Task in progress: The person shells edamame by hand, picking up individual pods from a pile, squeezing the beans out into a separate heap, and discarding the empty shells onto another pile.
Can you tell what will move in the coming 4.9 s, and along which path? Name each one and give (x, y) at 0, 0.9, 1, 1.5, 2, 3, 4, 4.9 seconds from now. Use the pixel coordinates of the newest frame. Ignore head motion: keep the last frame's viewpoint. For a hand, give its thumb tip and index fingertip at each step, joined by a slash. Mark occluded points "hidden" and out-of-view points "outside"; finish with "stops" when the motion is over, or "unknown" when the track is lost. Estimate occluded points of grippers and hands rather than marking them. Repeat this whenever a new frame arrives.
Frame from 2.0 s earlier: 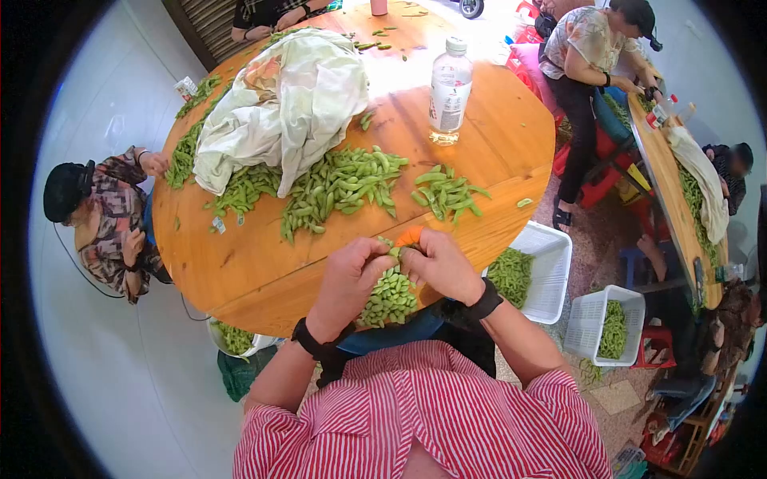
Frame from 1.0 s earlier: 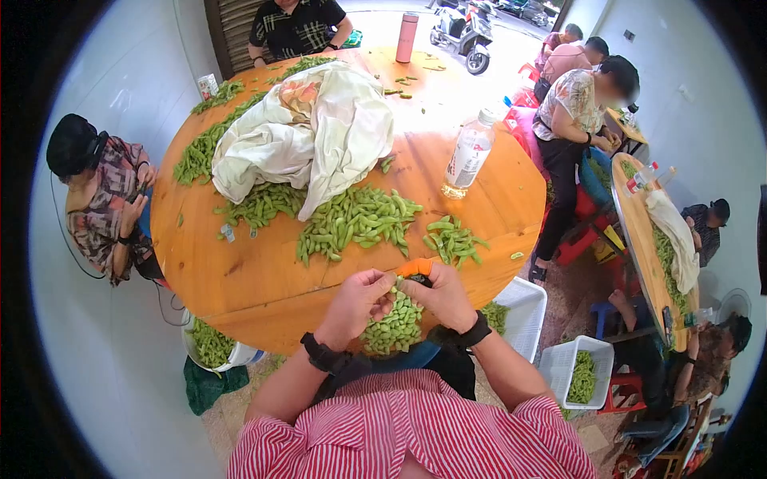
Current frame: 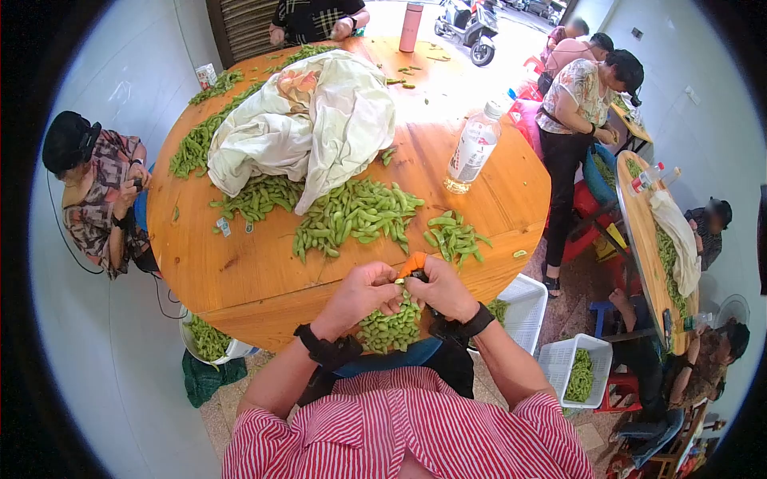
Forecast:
left hand: (397, 288)/(402, 281) (399, 272)/(400, 263) (400, 257)/(405, 246) (393, 255)/(392, 252) (410, 272)/(410, 267) (409, 268)/(408, 263) (403, 257)/(402, 260) (407, 270)/(406, 270)
right hand: (406, 280)/(406, 278) (457, 244)/(463, 228) (461, 249)/(465, 235) (432, 267)/(430, 258) (431, 270)/(427, 261) (426, 276)/(425, 273) (425, 268)/(421, 259) (421, 274)/(423, 268)

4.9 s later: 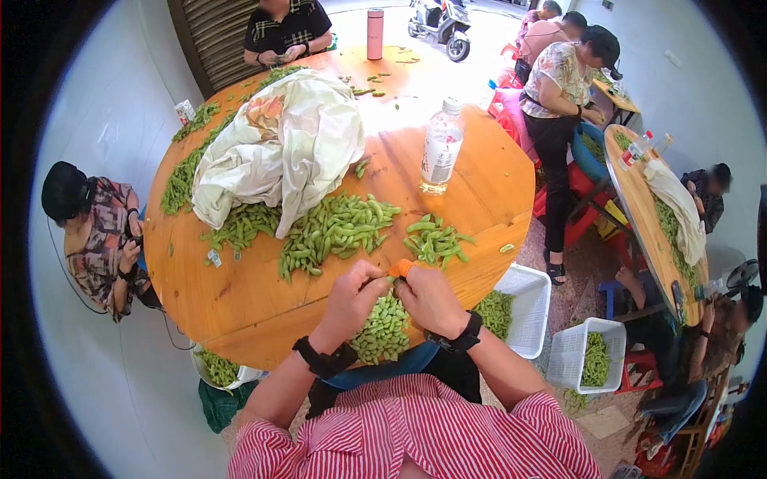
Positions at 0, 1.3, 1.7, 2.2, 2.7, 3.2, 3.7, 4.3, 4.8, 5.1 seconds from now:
green edamame pod: (391, 279) (387, 276) (383, 272) (375, 267) (374, 272) (376, 279) hidden hidden hidden hidden
left hand: (384, 282)/(383, 281) (382, 278)/(384, 278) (380, 278)/(375, 274) (371, 271)/(368, 270) (368, 267)/(372, 271) (373, 277)/(374, 272) (367, 277)/(368, 267) (338, 239)/(332, 235) (365, 280)/(369, 278) (369, 285)/(371, 282)
right hand: (400, 283)/(402, 278) (392, 274)/(396, 275) (390, 271)/(390, 273) (379, 268)/(378, 272) (382, 271)/(379, 270) (385, 277)/(397, 275) (433, 230)/(436, 234) (398, 281)/(405, 278) (385, 282)/(385, 276) (388, 283)/(392, 280)

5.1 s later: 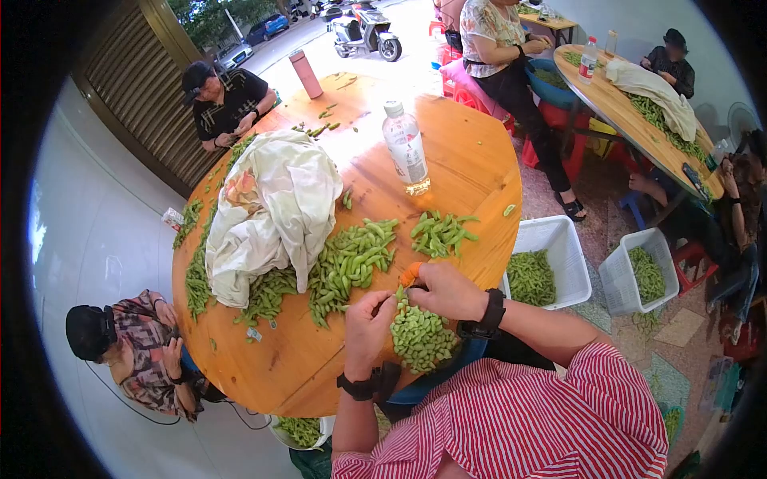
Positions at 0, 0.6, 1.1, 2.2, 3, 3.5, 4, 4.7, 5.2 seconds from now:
left hand: (394, 300)/(395, 296) (397, 304)/(394, 300) (400, 306)/(401, 304) (393, 295)/(403, 300) (399, 299)/(404, 301) (401, 301)/(401, 293) (392, 300)/(397, 296) (403, 310)/(406, 303) (405, 320)/(404, 309)
right hand: (410, 291)/(413, 286) (410, 293)/(418, 289) (412, 296)/(410, 291) (408, 295)/(410, 299) (413, 300)/(420, 294) (412, 294)/(417, 289) (413, 293)/(412, 291) (414, 301)/(423, 296) (443, 228)/(448, 229)

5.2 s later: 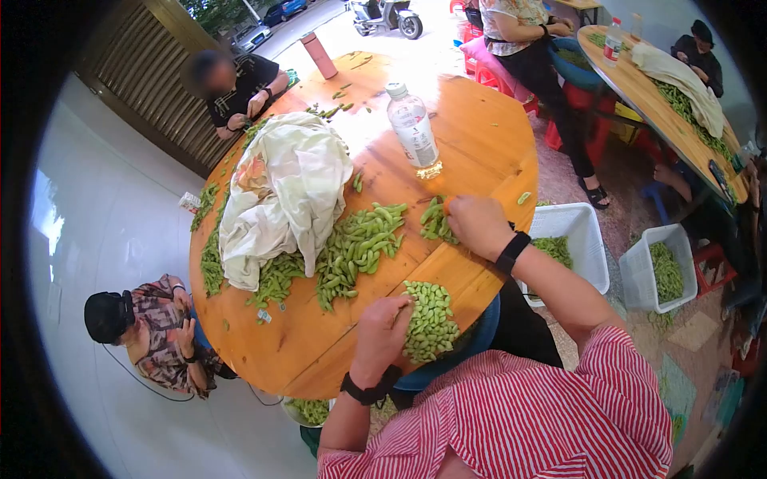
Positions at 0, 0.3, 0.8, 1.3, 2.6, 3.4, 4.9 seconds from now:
green edamame pod: hidden (349, 293) (362, 290) (406, 293) (410, 295) (401, 295) hidden
left hand: (407, 311)/(406, 300) (353, 299)/(348, 289) (362, 292)/(360, 288) (403, 294)/(401, 295) (408, 296)/(402, 297) (389, 288)/(398, 294) (400, 302)/(396, 293)
right hand: (451, 216)/(456, 217) (461, 211)/(464, 203) (439, 247)/(436, 240) (419, 292)/(429, 291) (419, 293)/(423, 287) (412, 293)/(409, 282) (433, 273)/(432, 266)

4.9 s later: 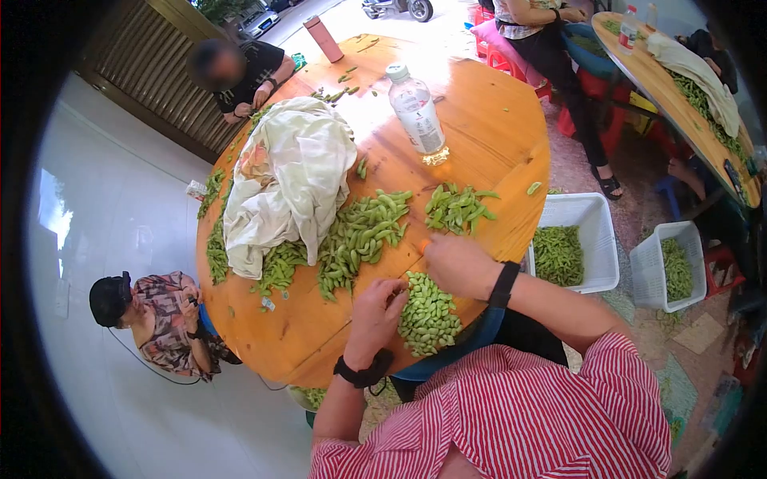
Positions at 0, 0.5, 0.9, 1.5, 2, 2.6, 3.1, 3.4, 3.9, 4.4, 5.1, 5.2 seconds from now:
green edamame pod: hidden hidden (361, 241) (406, 271) (409, 278) (409, 282) (408, 276) (409, 275) (410, 279) stops
left hand: (402, 294)/(398, 284) (371, 241)/(362, 234) (359, 245)/(354, 241) (406, 278)/(401, 272) (406, 285)/(401, 281) (402, 282)/(402, 277) (407, 283)/(399, 277) (407, 282)/(400, 274) (404, 283)/(401, 275) (392, 274)/(402, 274) (400, 275)/(410, 280) (399, 275)/(408, 281)
right hand: (436, 264)/(435, 258) (434, 277)/(429, 271) (435, 258)/(435, 254) (421, 270)/(422, 263) (421, 277)/(424, 266) (416, 280)/(418, 280) (421, 273)/(429, 271) (422, 274)/(429, 272) (422, 275)/(428, 269) (417, 277)/(415, 275) (414, 278)/(417, 266) (415, 279)/(414, 267)

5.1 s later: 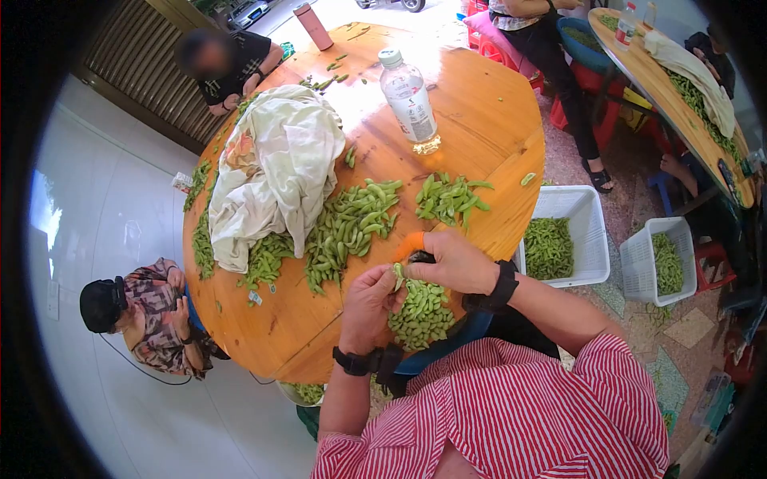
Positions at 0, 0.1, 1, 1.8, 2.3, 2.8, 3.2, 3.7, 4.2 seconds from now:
left hand: (390, 268)/(401, 273) (389, 268)/(398, 274) (391, 284)/(388, 277) (383, 270)/(385, 269) (395, 279)/(389, 274) (392, 281)/(389, 275) (394, 278)/(391, 274) (389, 271)/(394, 270) (394, 292)/(392, 282)
right hand: (405, 271)/(408, 259) (406, 272)/(405, 259) (440, 201)/(442, 187) (408, 268)/(406, 253) (409, 274)/(415, 266) (411, 277)/(415, 271) (410, 275)/(419, 269) (410, 279)/(417, 275) (429, 214)/(434, 207)

